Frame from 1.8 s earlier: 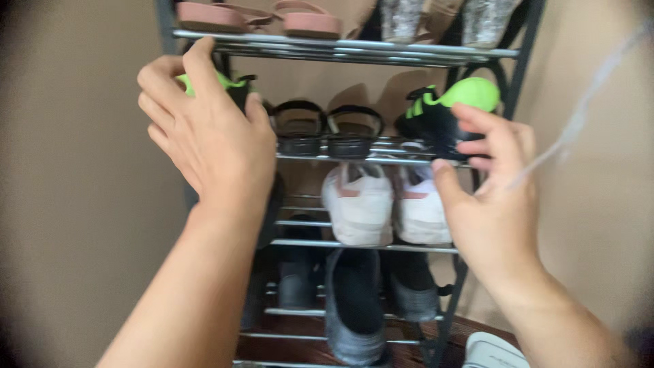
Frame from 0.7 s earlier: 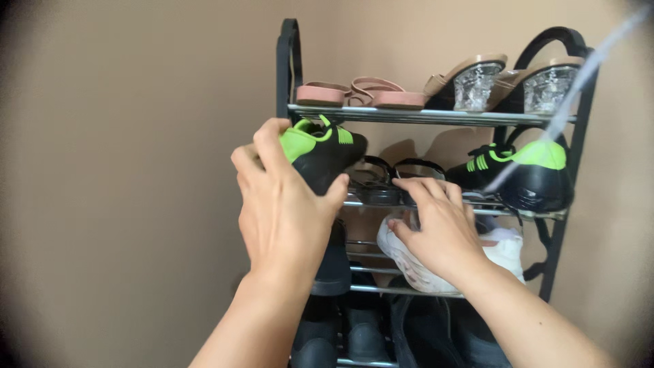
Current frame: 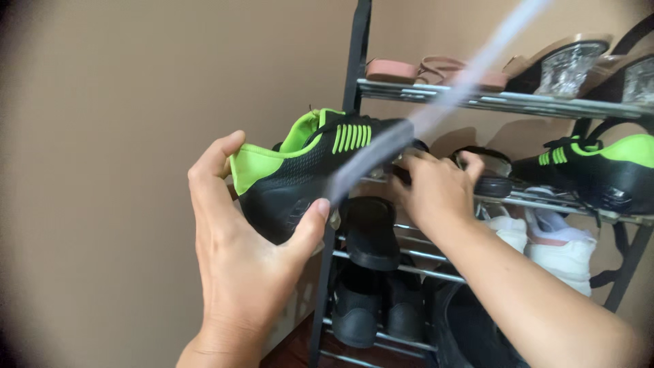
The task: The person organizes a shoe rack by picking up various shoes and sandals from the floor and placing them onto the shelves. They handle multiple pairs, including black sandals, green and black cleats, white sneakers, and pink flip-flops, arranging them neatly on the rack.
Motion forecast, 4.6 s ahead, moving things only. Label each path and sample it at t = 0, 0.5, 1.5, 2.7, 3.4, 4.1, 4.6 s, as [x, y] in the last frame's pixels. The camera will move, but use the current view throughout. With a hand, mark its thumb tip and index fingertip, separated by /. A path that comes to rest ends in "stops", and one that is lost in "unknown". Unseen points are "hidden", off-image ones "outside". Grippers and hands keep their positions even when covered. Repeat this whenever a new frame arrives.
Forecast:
black and green cleat: [312, 169] [347, 166] [447, 196] [484, 146] [483, 137] [499, 142] [503, 148]
black and green cleat: [598, 172] [598, 172] [611, 166] [608, 174] [602, 167] [598, 176] [597, 174]
black strappy sandal: [404, 166] [393, 165] [366, 162] stops
black strappy sandal: [484, 174] [476, 164] hidden [449, 177] stops
left hand: [322, 205]/[232, 135] [364, 219]/[259, 149] [508, 277]/[423, 185] [542, 213]/[504, 142] [543, 198]/[481, 136] [567, 185]/[522, 115] [571, 197]/[528, 126]
right hand: [395, 183]/[403, 167] [459, 168]/[486, 142] [593, 202]/[623, 165] [623, 213]/outside [579, 177]/[651, 139] [569, 216]/[640, 155] [574, 212]/[638, 152]

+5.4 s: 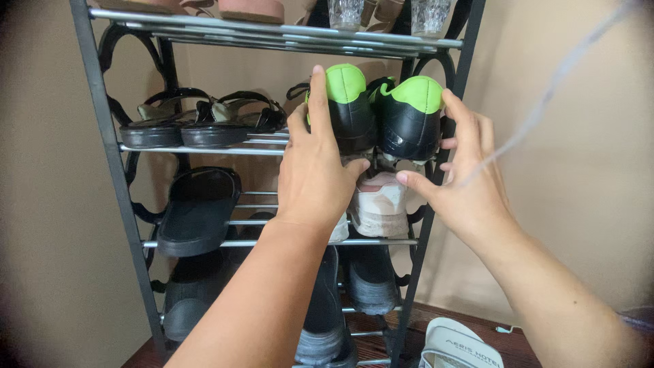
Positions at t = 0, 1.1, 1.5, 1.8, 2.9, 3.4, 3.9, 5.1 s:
black and green cleat: [347, 110] [355, 109] [351, 100] [353, 85] [331, 121] [331, 121] [331, 121] [350, 80]
black and green cleat: [411, 118] [412, 116] [405, 114] [407, 90] [411, 113] [411, 113] [411, 113] [402, 91]
left hand: [361, 170]/[311, 67] [366, 171]/[336, 54] [363, 156]/[342, 45] [358, 142]/[346, 23] [162, 208]/[142, 213] [148, 218]/[148, 226] [142, 217]/[140, 229] [369, 132]/[318, 37]
right hand: [400, 182]/[446, 91] [399, 176]/[443, 72] [393, 163]/[423, 57] [399, 145]/[428, 34] [416, 203]/[446, 213] [412, 211]/[436, 215] [406, 214]/[424, 220] [394, 151]/[421, 38]

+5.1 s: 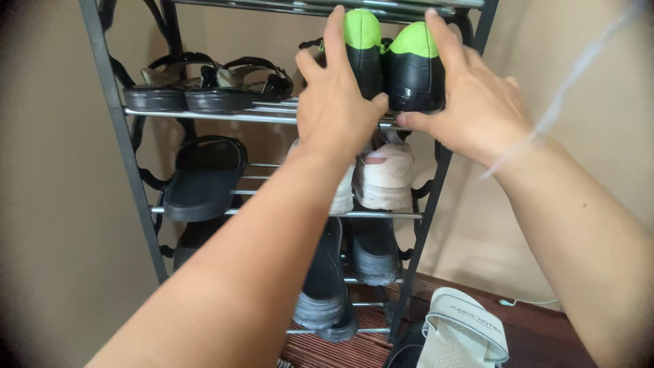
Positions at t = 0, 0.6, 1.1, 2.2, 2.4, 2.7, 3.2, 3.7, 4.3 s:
black and green cleat: [363, 56] [366, 66] [366, 65] [363, 65] [354, 80] stops
black and green cleat: [415, 67] [413, 76] [416, 73] [420, 81] stops
left hand: [380, 110]/[333, 12] [382, 118]/[337, 22] [385, 117]/[331, 17] [368, 127]/[329, 23] [370, 135]/[330, 37] [335, 216]/[283, 145] [297, 238]/[239, 174] [346, 293]/[285, 252] [266, 306]/[240, 286]
right hand: [404, 129]/[436, 13] [400, 133]/[442, 31] [397, 132]/[451, 37] [412, 169]/[468, 90] [412, 175]/[469, 96] [435, 183]/[469, 121] [378, 254]/[382, 210] [400, 288]/[389, 264] [352, 295]/[335, 284]

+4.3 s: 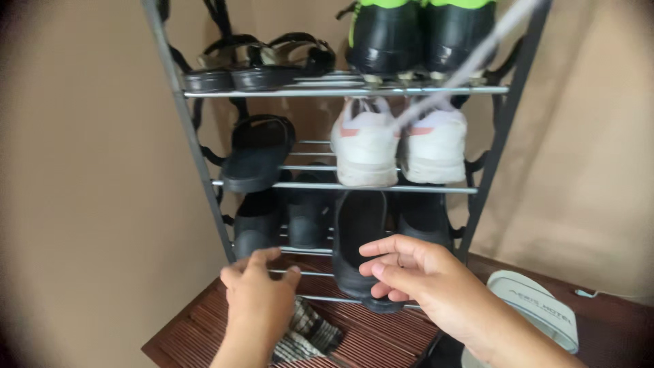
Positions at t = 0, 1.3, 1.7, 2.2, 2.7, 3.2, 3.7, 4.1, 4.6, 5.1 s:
black rubber clog: [362, 237] [339, 250] [326, 238] [307, 264] [311, 343] [286, 319] [285, 293] [273, 277] stops
white hotel slide: [526, 317] [526, 317] [526, 317] [526, 317] [526, 317] [526, 317] [526, 317] [526, 317] [487, 327] [490, 320]
left hand: [297, 271]/[275, 252] [305, 306]/[301, 292] [330, 255]/[324, 242] [321, 260]/[314, 243] [299, 336]/[317, 306] [294, 317]/[292, 305] [285, 287]/[273, 290] [288, 285]/[267, 280] [409, 332]/[403, 313] [456, 339]/[451, 337]
right hand: [374, 264]/[360, 254] [356, 285]/[360, 289] [349, 258]/[357, 262] [332, 301]/[336, 300] [326, 354]/[337, 352] [316, 335]/[321, 320] [306, 316]/[315, 302] [338, 307]/[334, 298] [492, 307]/[507, 285] [488, 340]/[538, 332]

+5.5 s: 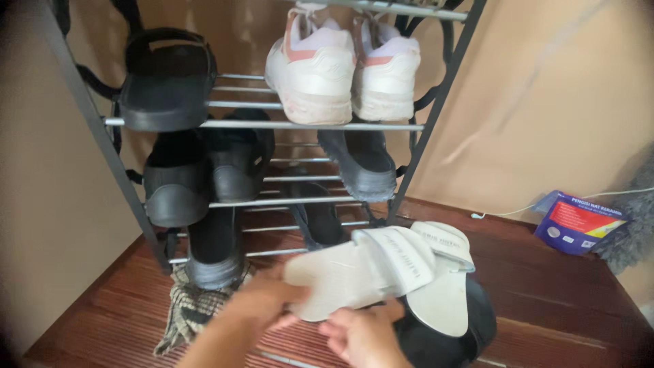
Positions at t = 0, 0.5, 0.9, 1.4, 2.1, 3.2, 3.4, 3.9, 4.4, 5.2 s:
worn black rubber sandal: [360, 164] [360, 164] [360, 164] [360, 164] [360, 164] [360, 164] [360, 164] [376, 149] [362, 183] [324, 281]
white hotel slide: [358, 272] [291, 290] [267, 305] stops
white hotel slide: [441, 278] [441, 278] [476, 246] [490, 265] [528, 297] stops
black rubber clog: [393, 298] [393, 298] [393, 298] [432, 248] [364, 285] [435, 292] [477, 274] [441, 271] stops
left hand: [309, 287]/[307, 271] [252, 268]/[241, 231] [409, 275]/[406, 254] [403, 266]/[395, 252] [352, 266]/[335, 255] [414, 287]/[396, 273] [413, 283]/[394, 266] [389, 156]/[343, 162] [357, 197]/[327, 195] [283, 305]/[289, 265]
right hand: [333, 314]/[351, 294] [363, 287]/[357, 276] [432, 284]/[440, 258] [446, 268]/[448, 254] [388, 269]/[395, 246] [446, 263]/[440, 258] [482, 249]/[484, 243] [408, 194]/[412, 174] [396, 200]/[400, 187] [350, 252]/[405, 227]

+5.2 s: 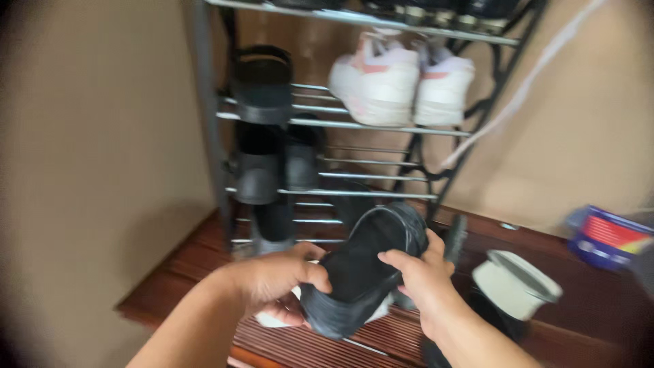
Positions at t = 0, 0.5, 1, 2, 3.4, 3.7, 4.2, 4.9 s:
worn black rubber sandal: [365, 268] [481, 264] [476, 262] [505, 249] stops
black slide sandal: [262, 85] [262, 85] [262, 85] [262, 85] [267, 87] [303, 110] [364, 205] [478, 334]
black slip-on shoe: [304, 155] [304, 155] [304, 155] [304, 146] [419, 163] stops
left hand: [330, 287]/[327, 259] [459, 266]/[455, 279] [440, 263]/[423, 275] [315, 192]/[313, 174] [298, 122]/[266, 110] [338, 155]/[297, 132] [323, 207]/[278, 189] [398, 264]/[383, 264]
right hand: [382, 250]/[430, 233] [482, 259]/[498, 237] [458, 255]/[490, 220] [362, 221]/[354, 211] [380, 188]/[363, 179] [361, 185]/[338, 187] [394, 222]/[373, 199] [486, 313]/[471, 295]

